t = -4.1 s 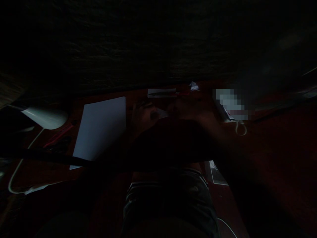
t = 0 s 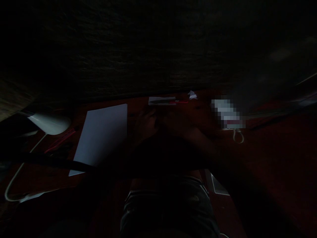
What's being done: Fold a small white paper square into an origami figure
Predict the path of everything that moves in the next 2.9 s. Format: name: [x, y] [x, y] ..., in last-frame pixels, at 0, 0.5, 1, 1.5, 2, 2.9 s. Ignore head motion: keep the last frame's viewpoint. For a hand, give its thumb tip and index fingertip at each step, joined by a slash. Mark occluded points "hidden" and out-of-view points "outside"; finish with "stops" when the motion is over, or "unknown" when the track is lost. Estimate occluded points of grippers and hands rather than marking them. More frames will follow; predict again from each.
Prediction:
right hand: [162, 122]/[159, 121] [163, 122]/[162, 122] [166, 119]/[167, 120] [169, 118]/[169, 120] [171, 118]/[171, 118] [163, 122]/[158, 119]

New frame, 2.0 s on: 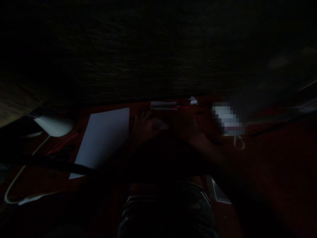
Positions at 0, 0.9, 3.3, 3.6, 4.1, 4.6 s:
left hand: [158, 126]/[157, 121] [158, 128]/[159, 125] [159, 124]/[160, 117] [156, 125]/[158, 117] [157, 120]/[156, 120] [156, 115]/[154, 118]
right hand: [172, 122]/[172, 122] [164, 126]/[159, 123] unknown

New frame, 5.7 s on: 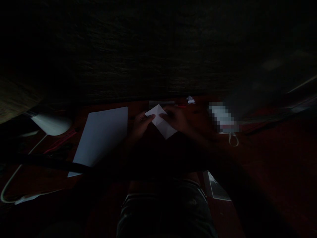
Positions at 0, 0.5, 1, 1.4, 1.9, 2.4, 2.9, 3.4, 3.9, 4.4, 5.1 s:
small folded white paper: [161, 122] [162, 122] [162, 122] [163, 121] [163, 124] [162, 122] [162, 125] [161, 128] [159, 128] [161, 125] [161, 124]
left hand: [156, 115]/[153, 115] [155, 112]/[153, 114] [154, 112]/[153, 115] [151, 113]/[150, 113] [150, 114]/[150, 112] [156, 114]/[152, 115] [153, 111]/[151, 118] [163, 123]/[158, 122] [157, 116]/[152, 118] [150, 109]/[147, 118] unknown
right hand: [158, 114]/[158, 115] [157, 114]/[158, 117] [157, 115]/[157, 117] [160, 114]/[156, 112] [160, 115]/[155, 114] [160, 116]/[155, 115] [157, 115]/[159, 119] [158, 120]/[159, 122] [155, 119]/[160, 123] [155, 116]/[166, 120] [157, 113]/[167, 119]

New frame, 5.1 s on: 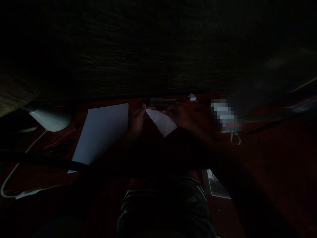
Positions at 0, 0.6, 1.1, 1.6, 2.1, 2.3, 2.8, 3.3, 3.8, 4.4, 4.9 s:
small folded white paper: [162, 122] [163, 121] [162, 120] [155, 112] [157, 108] [157, 108] [158, 105] [162, 111] [158, 111] [154, 110] [151, 109]
right hand: [158, 110]/[168, 117] [159, 111]/[163, 114] [157, 112]/[165, 118] [161, 118]/[158, 112] [164, 105]/[166, 94] [160, 107]/[163, 96] [160, 108]/[162, 109] [164, 109]/[163, 110] [160, 110]/[162, 106] [158, 116]/[161, 106] [159, 118]/[159, 108]

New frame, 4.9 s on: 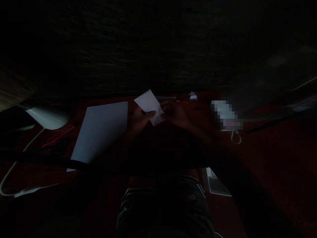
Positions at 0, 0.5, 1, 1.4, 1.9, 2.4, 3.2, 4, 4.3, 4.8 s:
small folded white paper: [151, 107] [150, 106] [152, 107] [154, 109] [163, 117] [166, 118] [167, 122] stops
left hand: [156, 112]/[150, 107] [156, 111]/[150, 106] [158, 114]/[153, 109] [151, 105]/[149, 105] [154, 106]/[152, 112] [154, 115]/[153, 111] [158, 121]/[156, 117] stops
right hand: [159, 117]/[159, 107] [158, 117]/[161, 118] [159, 114]/[163, 116] [161, 118]/[158, 116] [162, 108]/[162, 109] [164, 112]/[165, 111] [165, 119]/[161, 121] [165, 125]/[158, 124] [164, 125]/[159, 125] [163, 125]/[158, 126]

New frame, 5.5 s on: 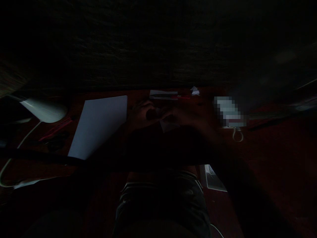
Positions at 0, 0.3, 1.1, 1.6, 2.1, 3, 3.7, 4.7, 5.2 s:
left hand: [159, 119]/[156, 112] [159, 119]/[156, 109] [159, 120]/[156, 109] [160, 120]/[156, 109] [159, 119]/[155, 108] [158, 119]/[158, 108] [158, 119]/[158, 109] [157, 113]/[158, 113] [158, 114]/[156, 114]
right hand: [163, 120]/[158, 123] [164, 121]/[158, 123] [163, 121]/[158, 123] [164, 121]/[159, 122] [164, 121]/[159, 122] [163, 121]/[159, 122] [164, 121]/[159, 122] [164, 121]/[159, 122] [163, 115]/[157, 116]

